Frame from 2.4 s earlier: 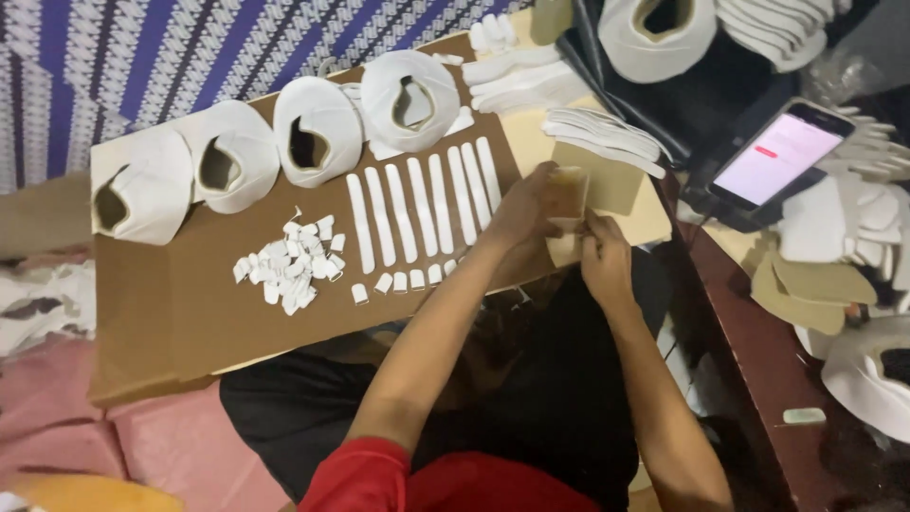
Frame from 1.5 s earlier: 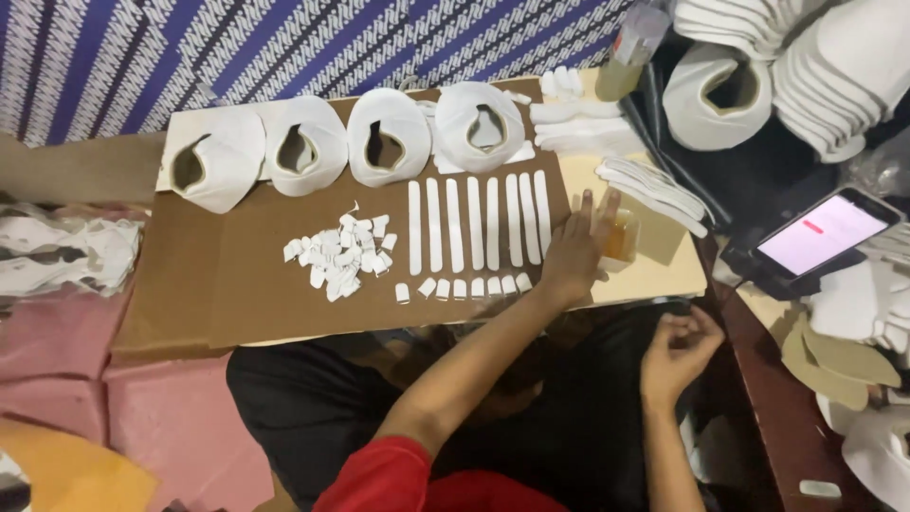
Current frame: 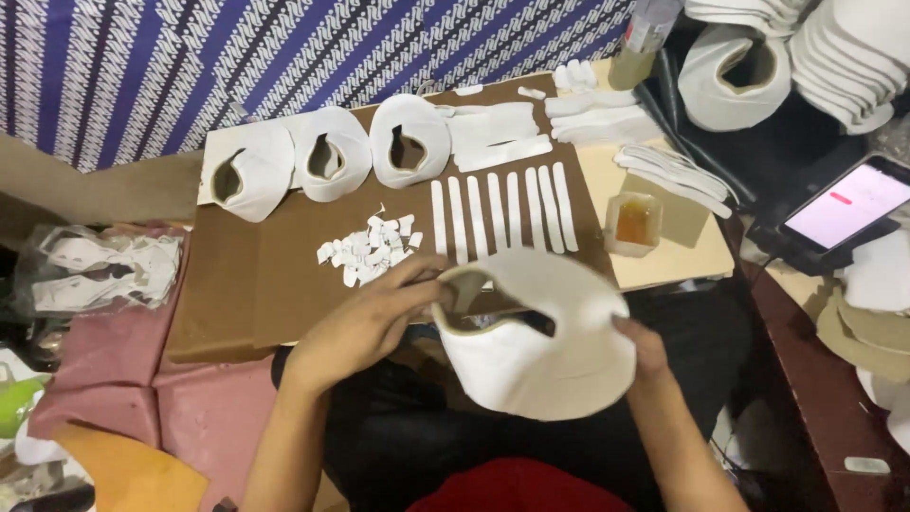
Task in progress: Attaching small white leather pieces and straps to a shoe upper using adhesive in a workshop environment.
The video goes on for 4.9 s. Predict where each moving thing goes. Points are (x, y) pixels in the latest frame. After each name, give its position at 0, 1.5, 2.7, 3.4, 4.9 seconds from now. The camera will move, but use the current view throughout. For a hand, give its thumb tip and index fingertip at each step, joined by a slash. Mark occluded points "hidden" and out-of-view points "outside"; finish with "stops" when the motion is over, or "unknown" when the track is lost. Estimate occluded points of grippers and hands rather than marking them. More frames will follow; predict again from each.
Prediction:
white leather shoe upper: (537, 334) (483, 371) (479, 379) (481, 391) (473, 384)
long white leather strap: (564, 206) (566, 206) (524, 364) (532, 385) (534, 376)
left hand: (431, 303)/(457, 304) (413, 323)/(453, 290) (433, 341)/(460, 352) (448, 382)/(468, 391) (483, 398)/(470, 391)
right hand: (613, 314)/(589, 318) (563, 198)/(580, 187) (506, 382)/(500, 357) (507, 401)/(513, 379) (503, 393)/(513, 349)

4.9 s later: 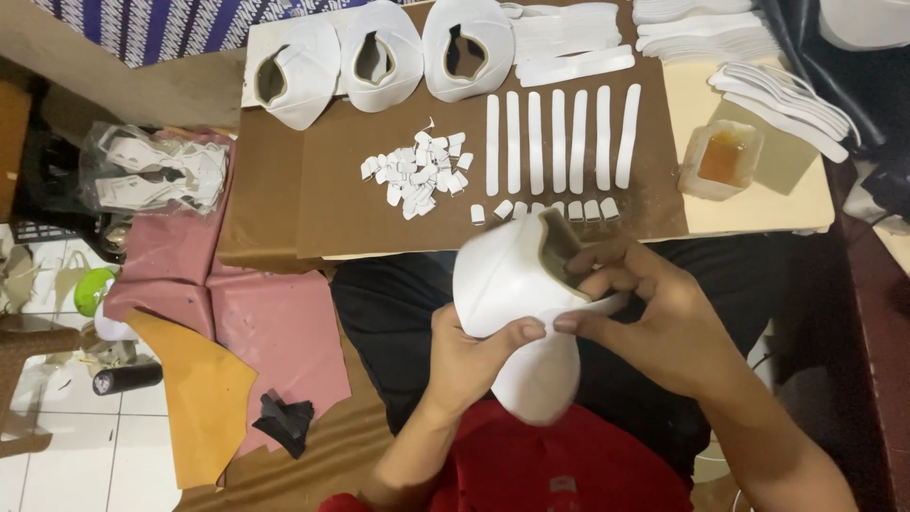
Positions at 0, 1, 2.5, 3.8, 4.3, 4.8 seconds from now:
white leather shoe upper: (518, 313) (486, 310) (500, 296) stops
long white leather strap: (597, 309) (613, 323) (577, 307) (471, 264) (460, 238) (501, 215)
long white leather strap: (627, 137) (627, 137) (627, 137) (627, 137) (631, 135) (757, 105)
left hand: (539, 325)/(524, 317) (491, 297)/(483, 253) (523, 314)/(509, 281) (415, 277)/(431, 249) (426, 268)/(438, 236) (430, 242)/(449, 219)
right hand: (561, 322)/(576, 278) (714, 398)/(689, 362) (568, 333)/(586, 272) (650, 110)/(661, 110) (626, 123)/(655, 110) (801, 21)/outside

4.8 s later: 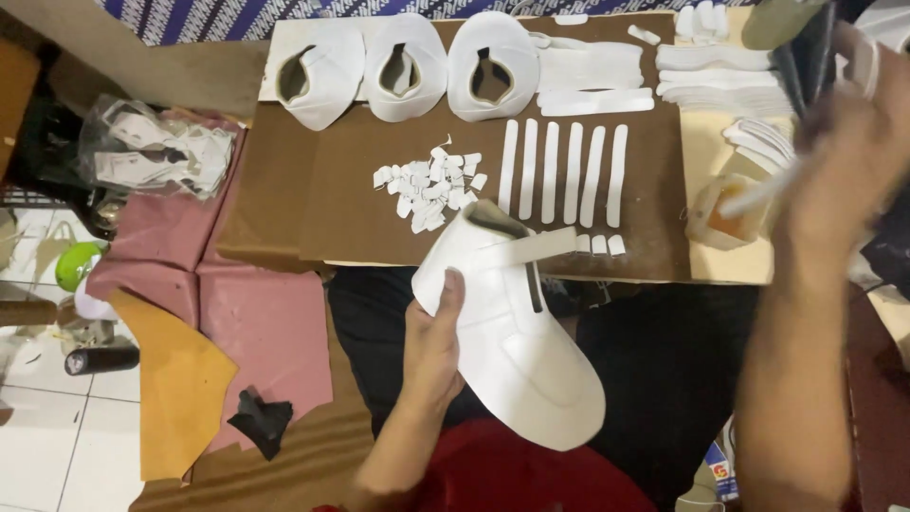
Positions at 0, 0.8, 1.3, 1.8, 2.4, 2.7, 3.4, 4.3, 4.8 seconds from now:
white leather shoe upper: (509, 327) (522, 348) (521, 352) (518, 349) (521, 348) (521, 350) (513, 351) (511, 345) (511, 362)
long white leather strap: (523, 250) (595, 325) (592, 325) (587, 326) (584, 323) (584, 321) (578, 324) (549, 313) (530, 310)
long white leather strap: (789, 178) (583, 386) (598, 382) (594, 381) (595, 380) (594, 379) (587, 378) (602, 359) (607, 341)
left hand: (453, 271)/(469, 247) (526, 383)/(527, 399) (533, 384)/(526, 353) (530, 377)/(519, 325) (529, 376)/(518, 314) (526, 382)/(522, 354) (525, 376)/(515, 316) (514, 348)/(498, 304) (499, 337)/(499, 285)
right hand: (833, 100)/(825, 37) (566, 385)/(568, 367) (562, 379)/(570, 362) (559, 375)/(568, 355) (561, 378)/(566, 358) (562, 375)/(567, 360) (553, 371)/(558, 361) (581, 367)/(580, 341) (613, 339)/(616, 315)

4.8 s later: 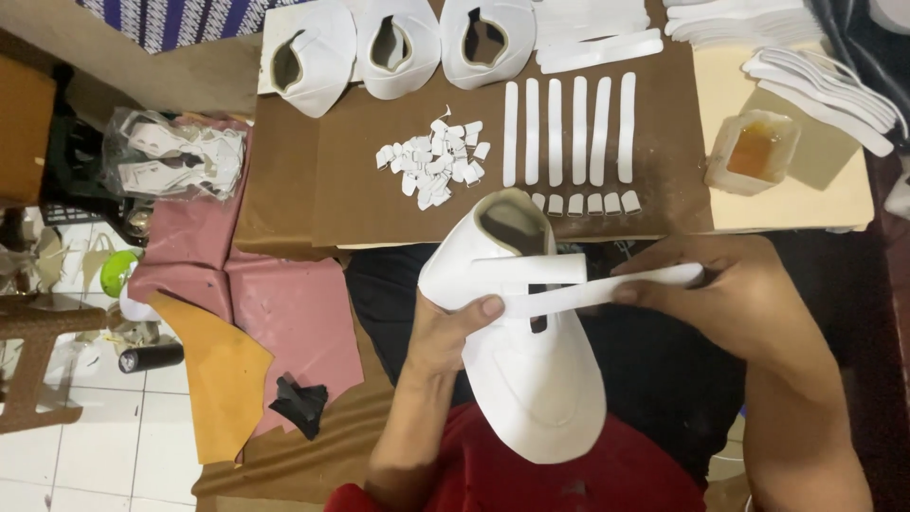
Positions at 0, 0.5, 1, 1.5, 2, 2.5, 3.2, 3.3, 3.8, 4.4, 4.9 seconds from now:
white leather shoe upper: (515, 324) (517, 310) (520, 322) (523, 321) (529, 313) (530, 319) (504, 304) (497, 306) (519, 355) (541, 318) (525, 330)
long white leather strap: (530, 270) (565, 251) (569, 272) (573, 277) (544, 236) (543, 245) (532, 283) (509, 286) (489, 450) (535, 391) (536, 400)
long white leather strap: (600, 290) (596, 290) (578, 312) (564, 315) (554, 275) (547, 281) (536, 306) (523, 304) (524, 429) (546, 363) (538, 372)
left hand: (499, 300)/(498, 248) (510, 298)/(517, 278) (508, 294)/(489, 340) (538, 327)/(531, 310) (507, 280)/(502, 243) (508, 288)/(497, 248) (524, 300)/(490, 246) (498, 306)/(467, 257) (353, 292)/(472, 293) (520, 295)/(518, 311) (498, 306)/(488, 303)
right hand: (621, 294)/(623, 269) (651, 319)/(628, 323) (564, 319)/(564, 306) (562, 321)/(562, 308) (590, 278)/(607, 239) (588, 267)/(597, 239) (555, 302)/(565, 279) (564, 302)/(579, 249) (565, 337)/(551, 306) (628, 202)/(650, 198) (626, 193)/(640, 186)

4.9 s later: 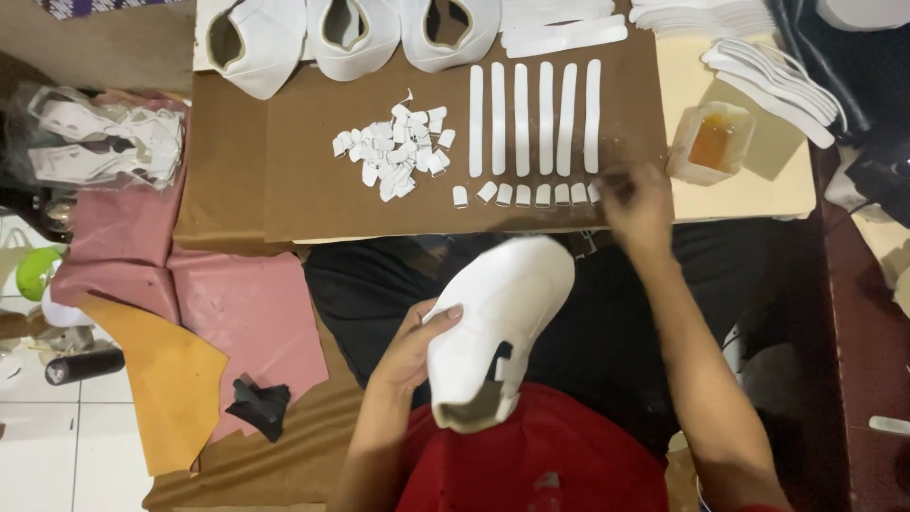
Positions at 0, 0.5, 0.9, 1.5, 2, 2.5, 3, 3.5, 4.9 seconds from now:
white leather shoe upper: (495, 327) (459, 334) (440, 308) (446, 276) (383, 270) (386, 278) (385, 276) (389, 279) (410, 270)
long white leather strap: (508, 398) (476, 408) (486, 372) (518, 329) (443, 296) (442, 301) (444, 301) (445, 304) (471, 299)
long white leather strap: (509, 370) (473, 372) (475, 339) (496, 302) (420, 276) (422, 283) (421, 283) (425, 284) (449, 278)
small white leather buckle tab: (459, 196) (455, 199) (468, 177) (517, 198) (476, 196) (444, 205) (449, 205) hidden (458, 212)
left hand: (467, 305)/(456, 301) (428, 311)/(423, 308) (400, 302)/(414, 297) (412, 279)/(431, 271) (342, 275)/(360, 265) (347, 279)/(366, 268) (342, 277)/(362, 264) (346, 277)/(368, 264) (368, 273)/(389, 258)
right hand: (592, 185)/(605, 178) (457, 207)/(455, 194) (465, 178)/(463, 166) (520, 187)/(517, 178) (482, 201)/(483, 188) (448, 214)/(451, 202) (448, 211)/(450, 203) (447, 208)/(436, 188) (603, 212)/(613, 195)

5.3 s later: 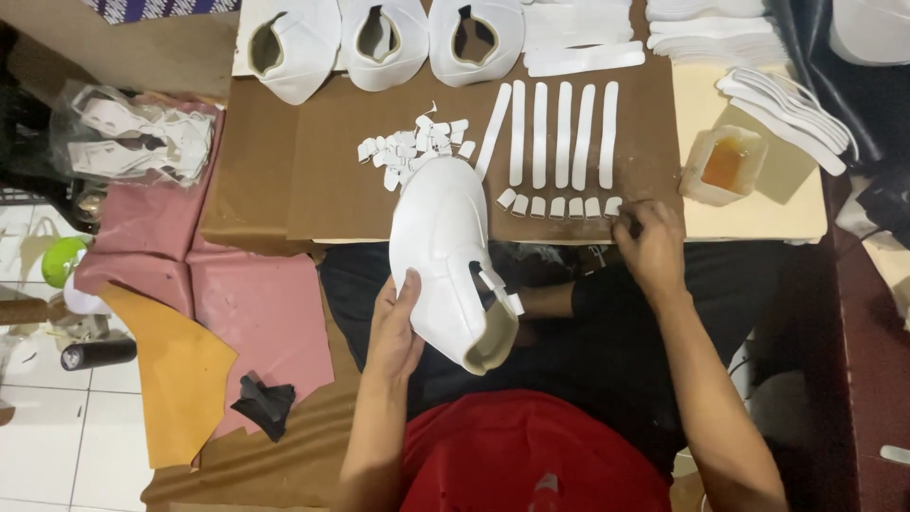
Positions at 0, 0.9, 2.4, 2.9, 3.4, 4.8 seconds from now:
white leather shoe upper: (449, 263) (458, 271) (336, 261) (351, 260) (356, 259) (345, 263)
long white leather strap: (512, 303) (522, 317) (379, 209) (388, 215) (393, 217) (380, 217)
long white leather strap: (492, 282) (502, 293) (359, 223) (369, 227) (374, 228) (362, 228)
small white leather buckle tab: (613, 206) (622, 239) (646, 204) (639, 200) (643, 202) (617, 206)
left hand: (409, 267)/(427, 252) (422, 271)/(437, 261) (337, 285)/(325, 238) (345, 286)/(336, 241) (351, 287)/(340, 245) (341, 290)/(327, 245)
right hand: (614, 219)/(622, 209) (618, 236)/(627, 224) (644, 203)/(648, 196) (637, 211)/(641, 214) (636, 214)/(648, 209) (618, 220)/(620, 219)

